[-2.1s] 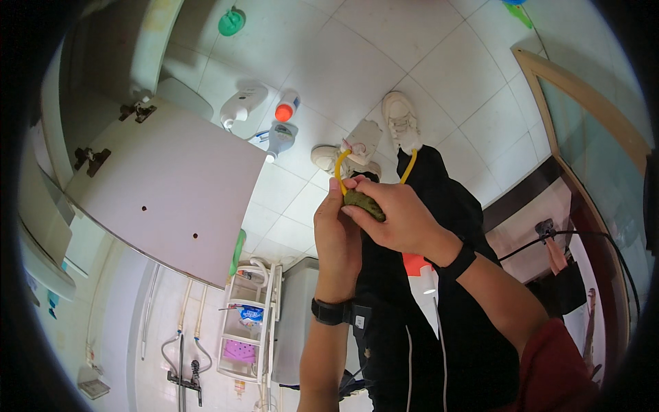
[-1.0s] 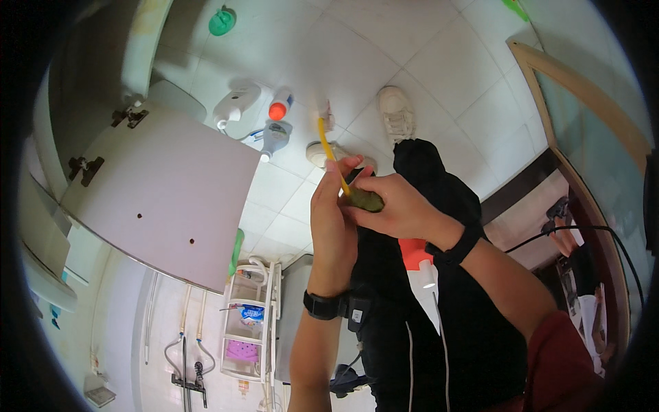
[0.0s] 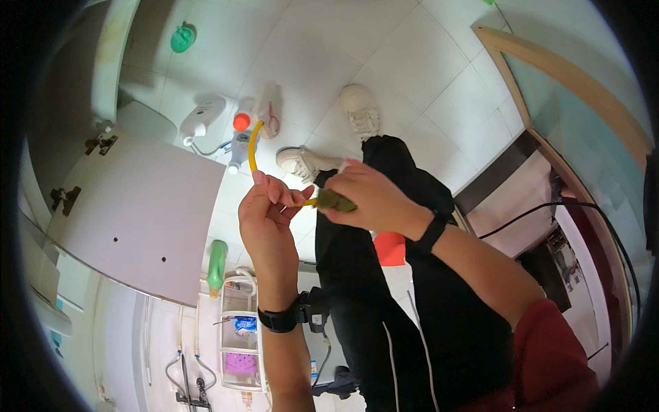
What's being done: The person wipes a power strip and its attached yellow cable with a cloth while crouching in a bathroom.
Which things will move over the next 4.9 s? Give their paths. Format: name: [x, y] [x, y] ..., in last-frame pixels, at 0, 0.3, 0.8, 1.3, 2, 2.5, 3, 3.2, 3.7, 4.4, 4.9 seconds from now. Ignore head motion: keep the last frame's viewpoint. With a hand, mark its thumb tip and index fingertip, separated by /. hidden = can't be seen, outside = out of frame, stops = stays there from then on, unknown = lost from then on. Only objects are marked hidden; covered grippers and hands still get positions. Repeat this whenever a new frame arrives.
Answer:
white power strip with yellow cable and plug: [252, 163] [232, 154] [227, 150] [263, 157] [229, 147] [238, 146] [242, 146] [244, 146] [235, 149] [236, 151] [280, 160]
olive green cloth: [336, 201] [354, 208] [336, 217] [328, 202] [329, 220] [335, 214] [327, 204] [340, 215] [344, 203] [356, 211] [345, 202]
left hand: [254, 173]/[274, 201] [233, 166]/[256, 192] [224, 161]/[246, 186] [265, 168]/[281, 196] [229, 158]/[245, 180] [234, 155]/[252, 179] unknown
right hand: [330, 211]/[337, 196] [341, 219]/[353, 204] [328, 225]/[329, 203] [329, 213]/[321, 190] [334, 208]/[309, 203] [331, 221]/[311, 201] [319, 210]/[317, 202] [331, 212]/[314, 199] [332, 215]/[324, 198] [336, 219]/[334, 209] [324, 206]/[321, 186]

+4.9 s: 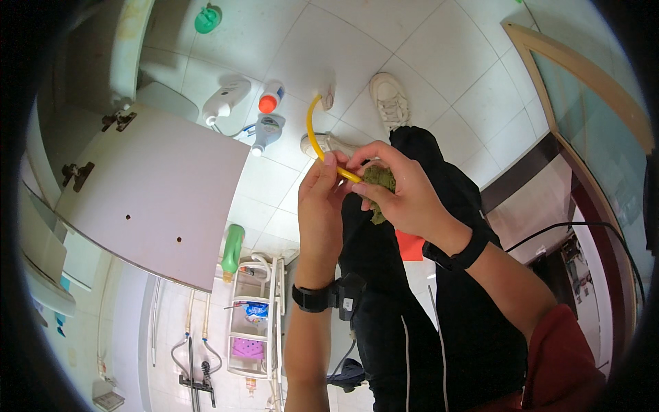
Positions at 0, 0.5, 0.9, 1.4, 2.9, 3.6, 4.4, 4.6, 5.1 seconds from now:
white power strip with yellow cable and plug: [313, 140] [304, 134] [277, 126] [302, 132] [275, 154] [269, 145] [286, 219] [279, 238] [283, 271]
olive green cloth: [379, 188] [384, 198] [357, 208] [367, 202] [386, 242] [383, 309] [397, 311] [401, 329] [416, 329]
left hand: [320, 154]/[344, 157] [320, 146]/[337, 145] [282, 136]/[301, 130] [327, 154]/[344, 147] [280, 167]/[287, 157] [265, 171]/[281, 157] [273, 247]/[307, 250] [283, 292]/[329, 309] [281, 316]/[321, 333]
right hand: [356, 191]/[354, 170] [363, 195]/[368, 179] [345, 203]/[354, 186] [354, 189]/[352, 173] [378, 231]/[371, 231] [392, 294]/[386, 262] [371, 323]/[373, 292] [376, 340]/[382, 323] [384, 343]/[388, 311]

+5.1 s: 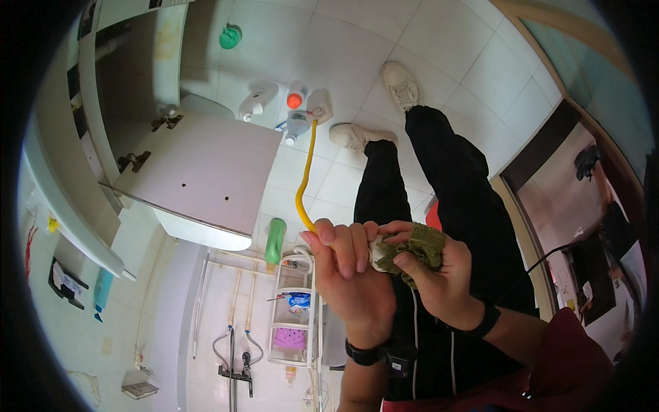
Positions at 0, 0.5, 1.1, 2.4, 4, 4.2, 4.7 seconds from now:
white power strip with yellow cable and plug: [301, 192] [304, 197] [313, 200] [303, 200] [323, 188] [337, 189] [329, 190]
olive green cloth: [415, 248] [409, 267] [400, 264] [419, 261] [395, 290] [405, 269] [425, 280]
left hand: [300, 233]/[329, 240] [306, 239]/[334, 250] [314, 236]/[341, 249] [302, 234]/[328, 249] [317, 222]/[334, 241] [343, 222]/[362, 243] [331, 219]/[347, 238]
right hand: [387, 261]/[388, 231] [390, 274]/[399, 236] [399, 279]/[399, 245] [401, 263]/[408, 249] [414, 290]/[399, 280] [410, 275]/[397, 259] [416, 279]/[406, 264]

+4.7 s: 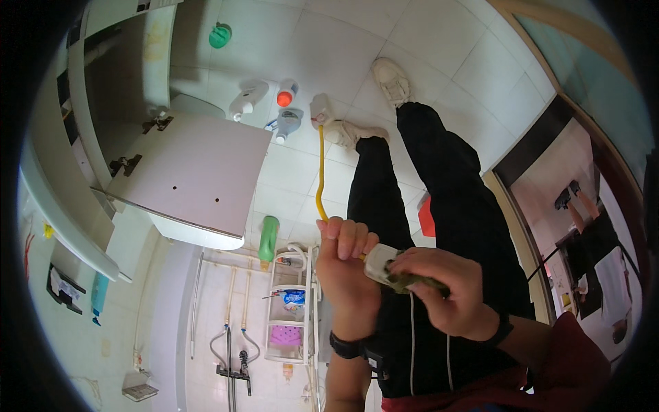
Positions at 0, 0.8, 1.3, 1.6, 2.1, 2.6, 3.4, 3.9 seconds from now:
white power strip with yellow cable and plug: [319, 192] [344, 207] [312, 208] [310, 216] [316, 219] [302, 218] [314, 214] [301, 219]
olive green cloth: [415, 281] [426, 236] [423, 239] [388, 254] [412, 246] [389, 253] [395, 251] [412, 236]
left hand: [322, 220]/[338, 239] [338, 242]/[361, 245] [377, 266]/[357, 258] [383, 268]/[362, 265] [383, 273]/[360, 272] [377, 273]/[351, 273] [376, 271]/[355, 268] [370, 271]/[344, 272]
right hand: [406, 280]/[396, 266] [430, 238]/[421, 220] [417, 241]/[409, 226] [397, 274]/[389, 258] [420, 263]/[412, 253] [400, 271]/[394, 262] [407, 263]/[397, 256] [415, 254]/[402, 246]

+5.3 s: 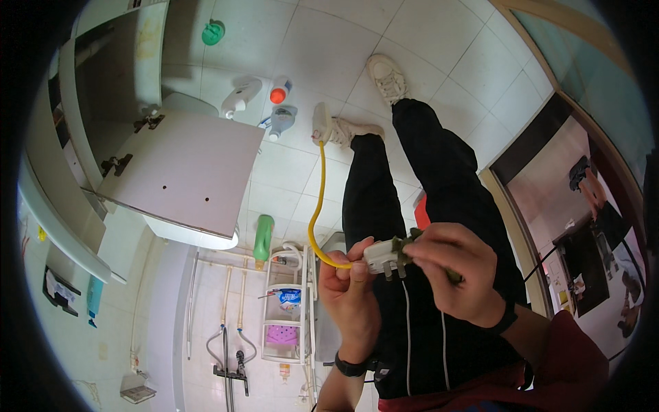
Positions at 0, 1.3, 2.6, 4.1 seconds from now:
white power strip with yellow cable and plug: [317, 210] [352, 203] [331, 211] [325, 213]
olive green cloth: [422, 251] [418, 272] [418, 244] [404, 253]
left hand: [358, 261]/[347, 262] [333, 262]/[348, 233] [347, 260]/[349, 254] [378, 265]/[360, 263]
right hand: [420, 255]/[410, 247] [398, 268]/[400, 255] [399, 248]/[400, 232] [411, 255]/[397, 249]

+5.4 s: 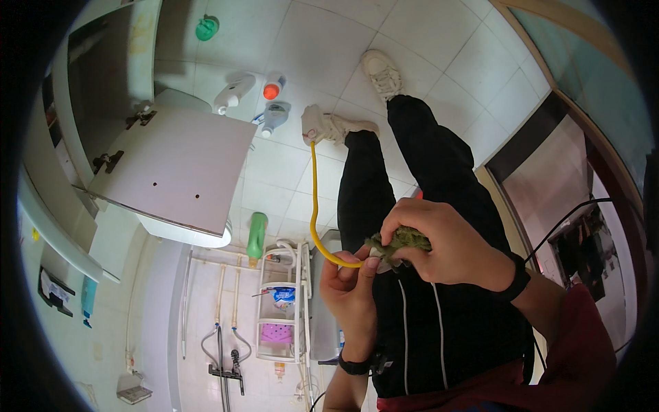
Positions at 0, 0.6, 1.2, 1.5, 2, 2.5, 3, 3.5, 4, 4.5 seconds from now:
white power strip with yellow cable and plug: [315, 210] [317, 210] [320, 211] [316, 211] [329, 206] [317, 210] stops
olive green cloth: [402, 243] [402, 235] [410, 215] [419, 244] [387, 264] [378, 246] [390, 250] [393, 245] [391, 243] [381, 244]
left hand: [371, 259]/[355, 257] [355, 258]/[347, 257] [345, 251]/[345, 250] [326, 253]/[335, 234] [325, 257]/[345, 234] [321, 257]/[337, 235] stops
right hand: [402, 252]/[395, 240] [397, 249]/[393, 234] [402, 219]/[403, 206] [401, 245]/[409, 230] [375, 264]/[372, 248] [381, 260]/[372, 248] [386, 260]/[375, 247] [385, 256]/[370, 244] [384, 253]/[372, 240] [377, 259]/[357, 244]

